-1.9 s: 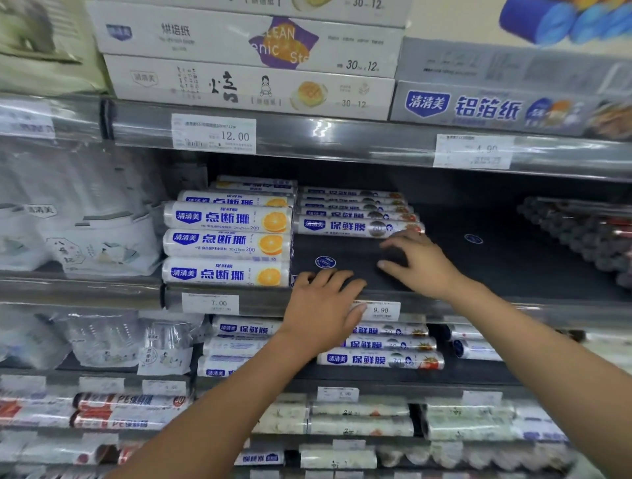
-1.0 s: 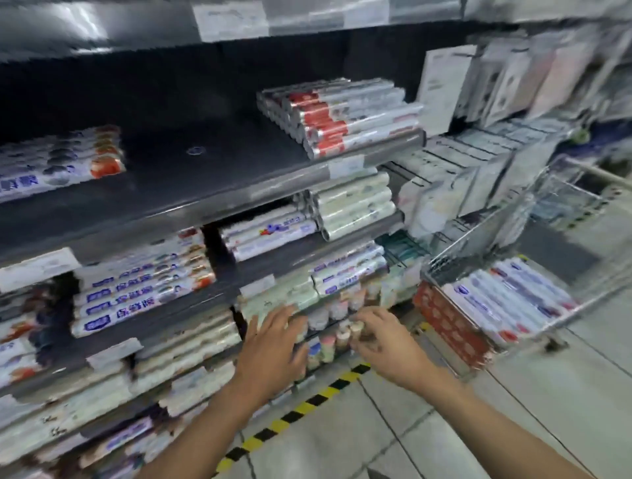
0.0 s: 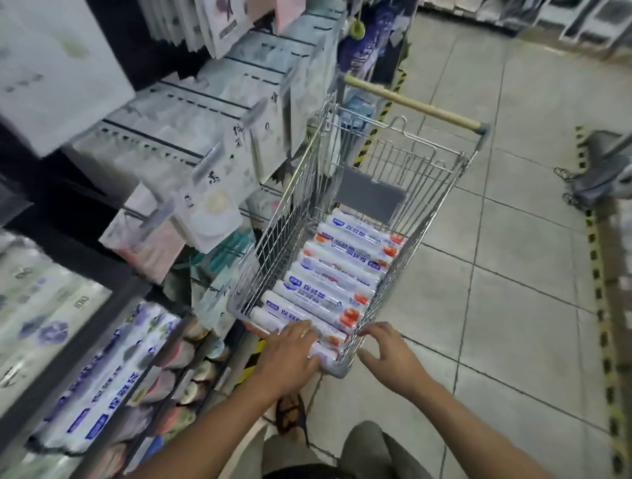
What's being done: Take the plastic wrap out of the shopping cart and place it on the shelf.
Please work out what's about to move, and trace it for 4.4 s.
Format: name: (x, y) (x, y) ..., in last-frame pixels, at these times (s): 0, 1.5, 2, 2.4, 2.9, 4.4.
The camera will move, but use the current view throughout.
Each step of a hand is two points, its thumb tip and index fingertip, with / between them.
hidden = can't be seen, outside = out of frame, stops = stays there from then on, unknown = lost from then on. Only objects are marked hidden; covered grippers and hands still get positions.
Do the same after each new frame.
white plastic wrap roll with tomato print: hidden (343, 246) (324, 256) (320, 269) (307, 285) hidden
white plastic wrap roll with tomato print: hidden (359, 221) (359, 221) (358, 236) (340, 238) hidden
left hand: (319, 353)/(320, 333) (333, 247)/(333, 247) (338, 243)/(330, 251) (330, 253)/(316, 264) (316, 272)/(305, 273) unknown
right hand: (359, 352)/(357, 336) (348, 254)/(357, 255) (347, 239)/(344, 240) (362, 244)/(364, 234) (345, 250)/(353, 245) unknown

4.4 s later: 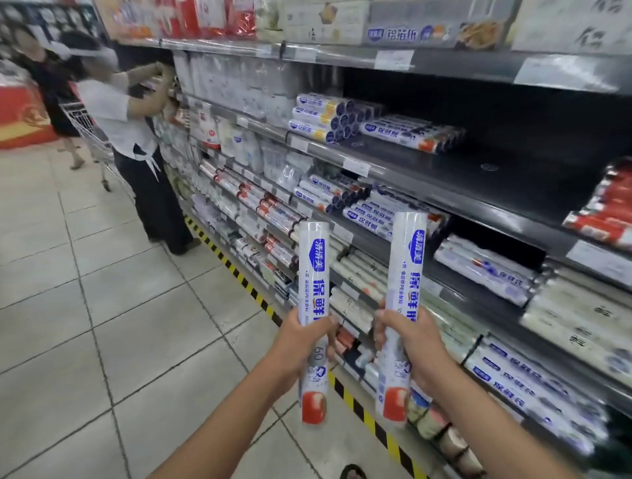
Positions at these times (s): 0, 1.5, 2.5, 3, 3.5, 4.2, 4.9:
white plastic wrap roll with tomato print: (314, 322) (326, 153) (322, 150) (327, 145) (335, 120) (377, 135) (379, 139)
white plastic wrap roll with tomato print: (402, 316) (353, 130) (377, 126) (351, 103) stops
left hand: (340, 320)/(328, 316) (335, 156)/(333, 156) (332, 150)/(329, 151) (338, 145)/(334, 145) (345, 128)/(346, 114) (346, 162)/(356, 149) (347, 165)/(356, 148)
right hand: (372, 316)/(379, 313) (352, 140)/(361, 139) (378, 141)/(387, 130) (345, 111)/(351, 110) (328, 108)/(332, 106) (362, 138)/(368, 127) (364, 138)/(369, 126)

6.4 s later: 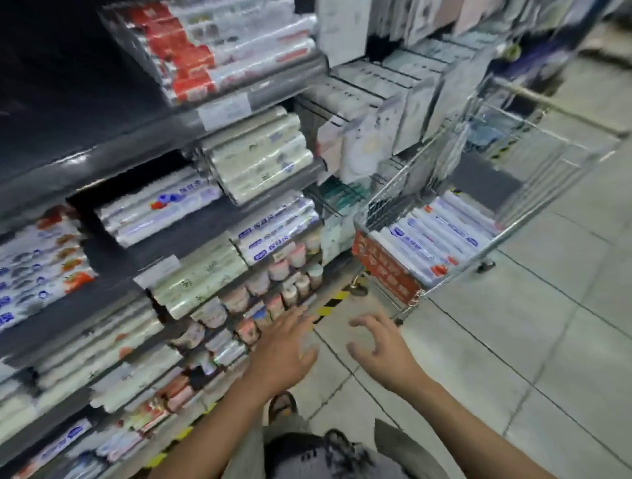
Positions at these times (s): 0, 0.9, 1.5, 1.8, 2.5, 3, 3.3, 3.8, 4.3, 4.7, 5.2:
white plastic wrap roll with tomato print: (472, 212) (472, 212) (472, 212) (472, 212) (463, 217) (451, 220) (417, 219) (379, 249) (378, 257) (379, 242) (361, 234)
white plastic wrap roll with tomato print: hidden hidden (399, 257) (399, 257) (399, 257) (399, 257) (398, 257) (398, 257) (397, 262) (405, 221) (391, 203)
left hand: (320, 344)/(316, 311) (423, 230)/(428, 221) (397, 251)/(390, 239) (397, 255)/(389, 245) (405, 246)/(393, 247) (405, 236)/(395, 239) (422, 209)/(415, 220) (387, 234)/(378, 244) (380, 244)/(378, 251) (376, 230)/(379, 236) (358, 220)/(359, 232)
right hand: (349, 342)/(349, 324) (466, 233)/(467, 229) (441, 229)/(435, 232) (448, 231)/(444, 230) (466, 215)/(470, 212) (451, 221)/(460, 222) (424, 216)/(419, 223) (400, 251)/(400, 248) (395, 262)/(402, 256) (405, 212)/(405, 214) (392, 196)/(383, 202)

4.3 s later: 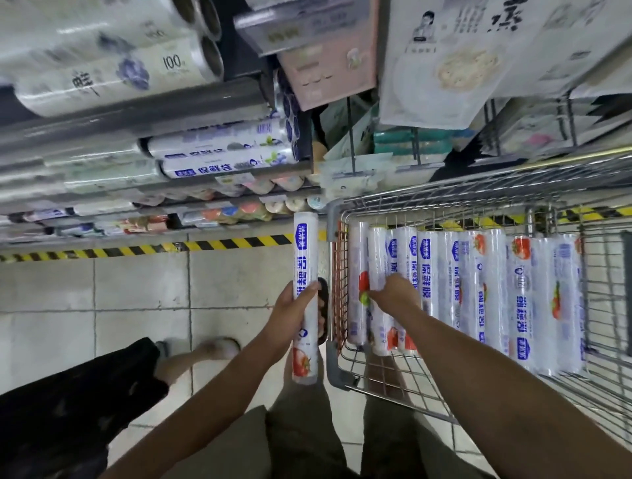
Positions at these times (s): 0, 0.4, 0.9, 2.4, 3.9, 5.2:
white plastic wrap roll with tomato print: (305, 296) (306, 288) (241, 284) outside outside outside
white plastic wrap roll with tomato print: (379, 289) (395, 279) (339, 267) outside outside outside
left hand: (317, 285)/(317, 287) (306, 273)/(318, 278) (226, 272)/(254, 271) outside outside outside
right hand: (364, 294)/(386, 292) (393, 276)/(393, 278) (311, 279)/(314, 263) outside outside outside

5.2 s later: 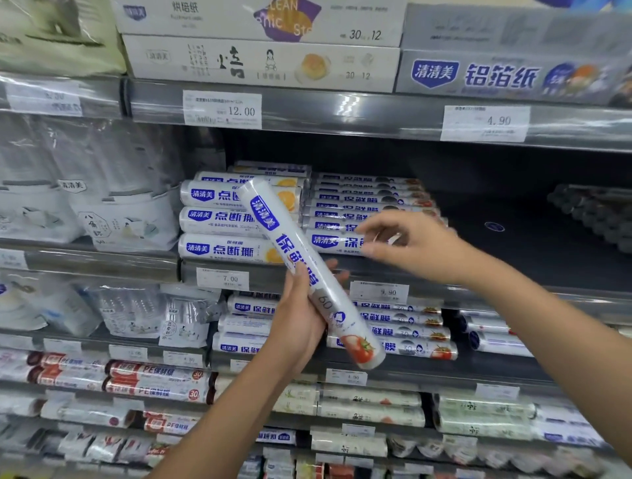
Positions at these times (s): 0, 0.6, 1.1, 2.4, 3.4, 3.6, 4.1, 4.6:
white plastic wrap roll with tomato print: (312, 273) (378, 226) (368, 257) (382, 260) hidden hidden hidden hidden
left hand: (306, 262)/(316, 255) (349, 321)/(353, 283) (341, 327)/(348, 296) (423, 374)/(420, 343) outside outside outside outside
right hand: (362, 250)/(355, 234) (417, 247)/(409, 216) (400, 274)/(393, 246) (496, 346)/(496, 324) outside outside outside outside

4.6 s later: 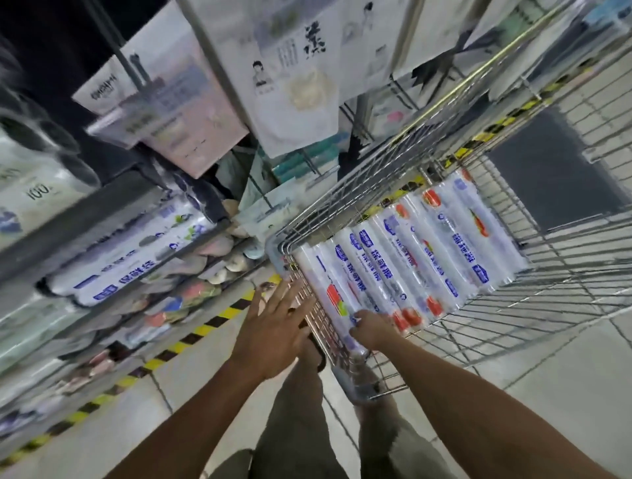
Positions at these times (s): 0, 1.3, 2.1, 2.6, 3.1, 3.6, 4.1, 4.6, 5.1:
white plastic wrap roll with red and green label: (331, 297) (338, 300) (302, 294) (294, 297) (292, 299) (245, 323) outside outside hidden
white plastic wrap roll with tomato print: (370, 279) (370, 279) (370, 279) (366, 282) (362, 283) (342, 273) (185, 408) outside outside
left hand: (306, 326)/(308, 295) (313, 308)/(311, 289) (307, 282)/(299, 270) (301, 284)/(292, 278) (303, 291)/(291, 279) (248, 336)/(253, 313) outside unknown
right hand: (352, 330)/(355, 326) (347, 318)/(345, 323) (384, 297)/(383, 297) (377, 295)/(384, 293) (361, 298)/(379, 303) (353, 331)/(335, 300) outside outside unknown

